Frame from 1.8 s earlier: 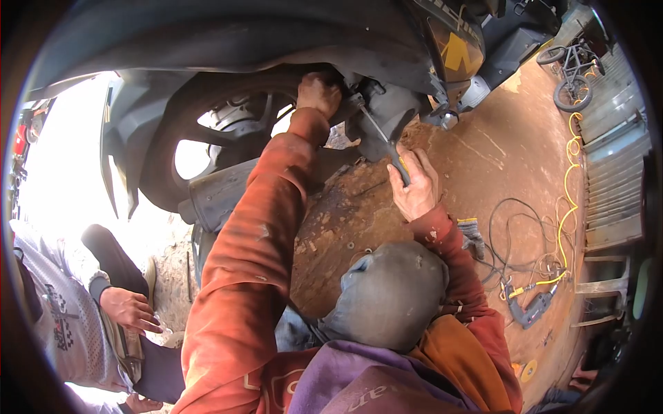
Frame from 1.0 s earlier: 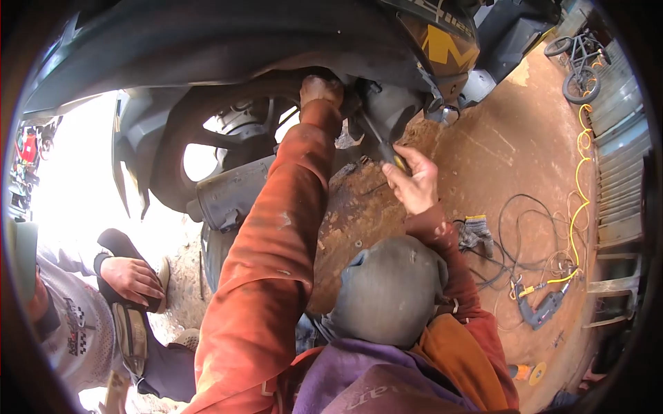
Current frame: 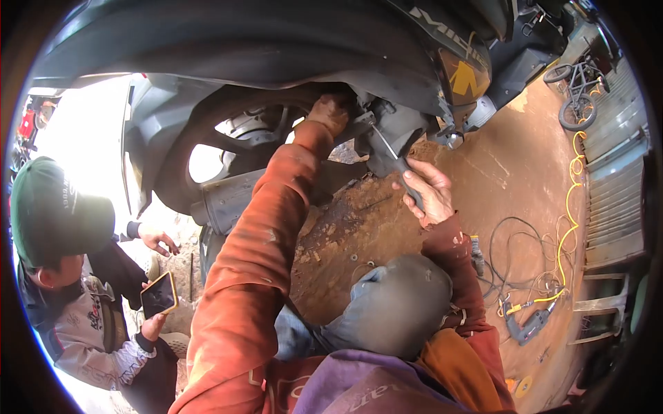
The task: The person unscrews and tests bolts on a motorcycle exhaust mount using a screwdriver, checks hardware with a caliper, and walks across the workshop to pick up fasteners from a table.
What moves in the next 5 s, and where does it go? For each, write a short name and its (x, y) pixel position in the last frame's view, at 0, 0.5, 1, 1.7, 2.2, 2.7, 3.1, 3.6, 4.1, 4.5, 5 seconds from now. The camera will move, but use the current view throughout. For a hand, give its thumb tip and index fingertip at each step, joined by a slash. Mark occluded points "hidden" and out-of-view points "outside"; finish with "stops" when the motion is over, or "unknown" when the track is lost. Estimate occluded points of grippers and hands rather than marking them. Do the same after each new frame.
right hand: (406, 174)/(403, 161) (398, 178)/(403, 159) (402, 181)/(402, 164) (401, 181)/(405, 165) (406, 180)/(405, 165) (405, 180)/(406, 164) (402, 178)/(404, 165) (399, 179)/(402, 160) (399, 181)/(407, 169) (396, 183)/(402, 169) (404, 173)/(402, 165)

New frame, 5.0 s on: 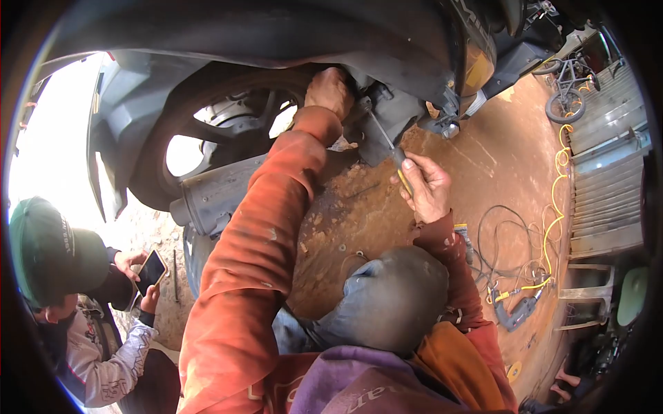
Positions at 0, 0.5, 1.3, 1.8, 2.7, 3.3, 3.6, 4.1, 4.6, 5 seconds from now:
left hand: (344, 88)/(345, 86) (341, 88)/(344, 83) (345, 87)/(344, 86) (343, 88)/(342, 89) (344, 88)/(344, 86) (354, 93)/(342, 92) (364, 108)/(350, 88) (362, 110)/(355, 87) (360, 112)/(351, 89) (354, 109)/(341, 106)
right hand: (403, 165)/(400, 156) (398, 167)/(403, 154) (408, 164)/(405, 154) (413, 161)/(402, 159) (408, 167)/(416, 160) (415, 160)/(410, 160) stops

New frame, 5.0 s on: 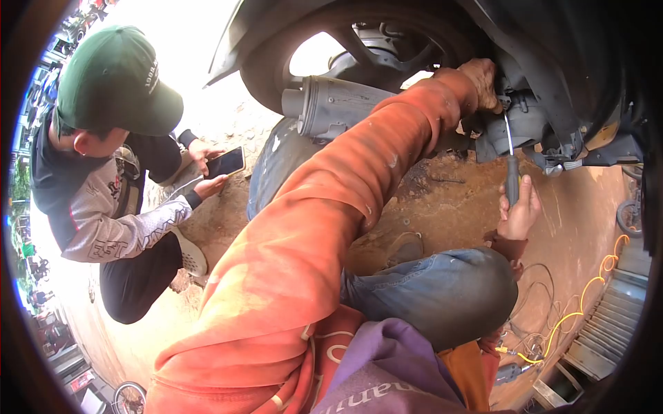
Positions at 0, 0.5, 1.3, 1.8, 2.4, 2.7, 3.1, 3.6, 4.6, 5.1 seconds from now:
flat metal bar: (501, 100) (497, 99) (499, 100) (500, 101) (498, 101) (496, 100) (495, 99) (494, 99) (494, 102) (476, 99)
left hand: (492, 103)/(480, 94) (496, 109)/(494, 81) (497, 110)/(492, 84) (496, 111)/(489, 86) (493, 113)/(498, 80) (488, 115)/(494, 79) (483, 111)/(489, 84) (483, 112)/(483, 79) (481, 108)/(489, 82) (452, 113)/(439, 101)
right hand: (517, 177)/(517, 178) (519, 175)/(515, 178) (513, 181)/(522, 173) (510, 179)/(521, 171) (511, 176)/(517, 167) (514, 179)/(525, 173) (508, 178)/(520, 165) (512, 178)/(518, 170) (518, 175)/(513, 165) (500, 175)/(513, 161)

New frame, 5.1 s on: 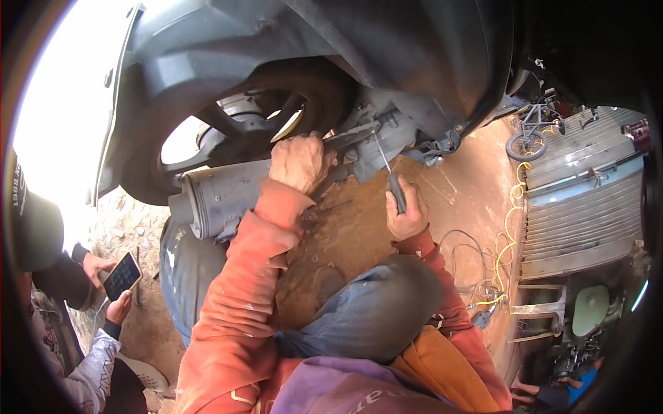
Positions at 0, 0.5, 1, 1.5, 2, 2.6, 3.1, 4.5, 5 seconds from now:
black and yellow screwdriver: (392, 177) (399, 173) (399, 172) (398, 175) (397, 174) (401, 175) (397, 171) (406, 175) (406, 174)
flat metal bar: (350, 135) (354, 133) (357, 132) (357, 134) (365, 126) (367, 127) hidden (375, 125) (377, 127)
left hand: (330, 156)/(314, 149) (331, 149)/(317, 146) (340, 156)/(331, 134) (358, 148)/(362, 126) (359, 140)/(354, 123) (365, 139)/(359, 109) (350, 149)/(347, 114) (372, 138)/(369, 117) (376, 141)/(380, 114)
right hand: (391, 193)/(399, 176) (412, 183)/(403, 178) (402, 188)/(414, 181) (397, 191)/(406, 183) (399, 192)/(406, 177) (402, 188)/(407, 173) (402, 182)/(398, 170) (404, 192)/(413, 170) (406, 193)/(414, 171)

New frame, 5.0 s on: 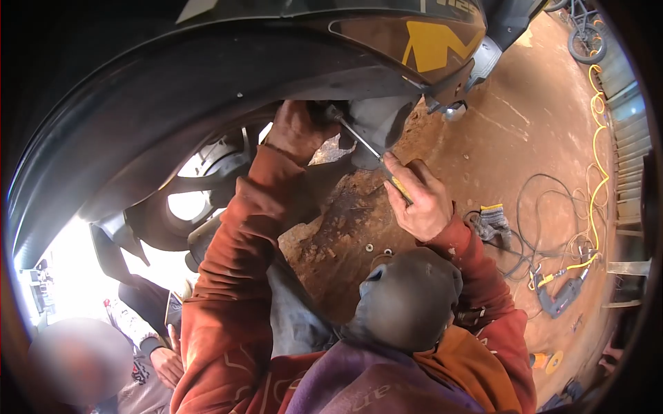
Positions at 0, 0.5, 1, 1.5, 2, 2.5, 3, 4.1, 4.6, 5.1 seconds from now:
black and yellow screwdriver: (382, 161) (378, 160) (374, 161) (374, 162) (377, 162) (377, 164) (387, 234) (386, 166) (382, 163) (381, 162)
flat metal bar: (331, 112) (316, 126) (316, 125) (316, 124) (328, 113) (328, 113) (315, 126) (328, 114) stops
left hand: (338, 129)/(329, 94) (316, 168)/(306, 115) (321, 168)/(307, 108) (320, 162)/(312, 108) (330, 132)/(320, 96) (326, 146)/(310, 113) (319, 166)/(313, 121) (330, 133)/(316, 105) (330, 131)/(317, 100) (337, 131)/(318, 103)
right hand: (394, 185)/(390, 155) (389, 183)/(384, 157) (384, 183)/(383, 156) (383, 183)/(383, 155) (388, 185)/(383, 157) (381, 188)/(384, 160) (391, 254)/(396, 229) (391, 192)/(400, 164) (389, 185)/(394, 159) (392, 185)/(393, 159)

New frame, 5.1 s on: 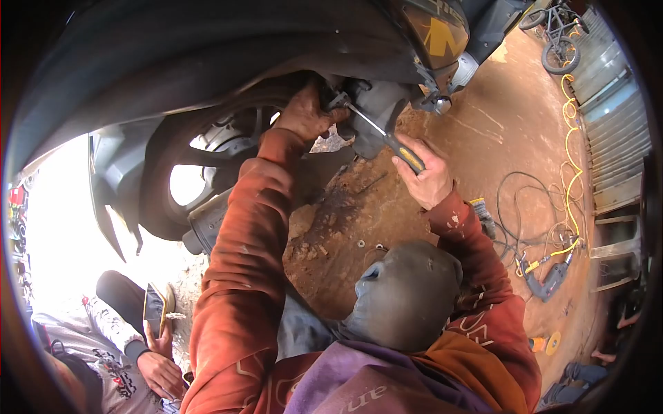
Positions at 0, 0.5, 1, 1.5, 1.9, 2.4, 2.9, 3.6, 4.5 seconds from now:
left hand: (346, 115)/(328, 92) (352, 112)/(328, 94) (340, 131)/(322, 95) (340, 137)/(335, 113) (335, 141)/(319, 106) (346, 114)/(333, 91) (341, 122)/(327, 89) (345, 116)/(327, 88) (343, 118)/(332, 89)

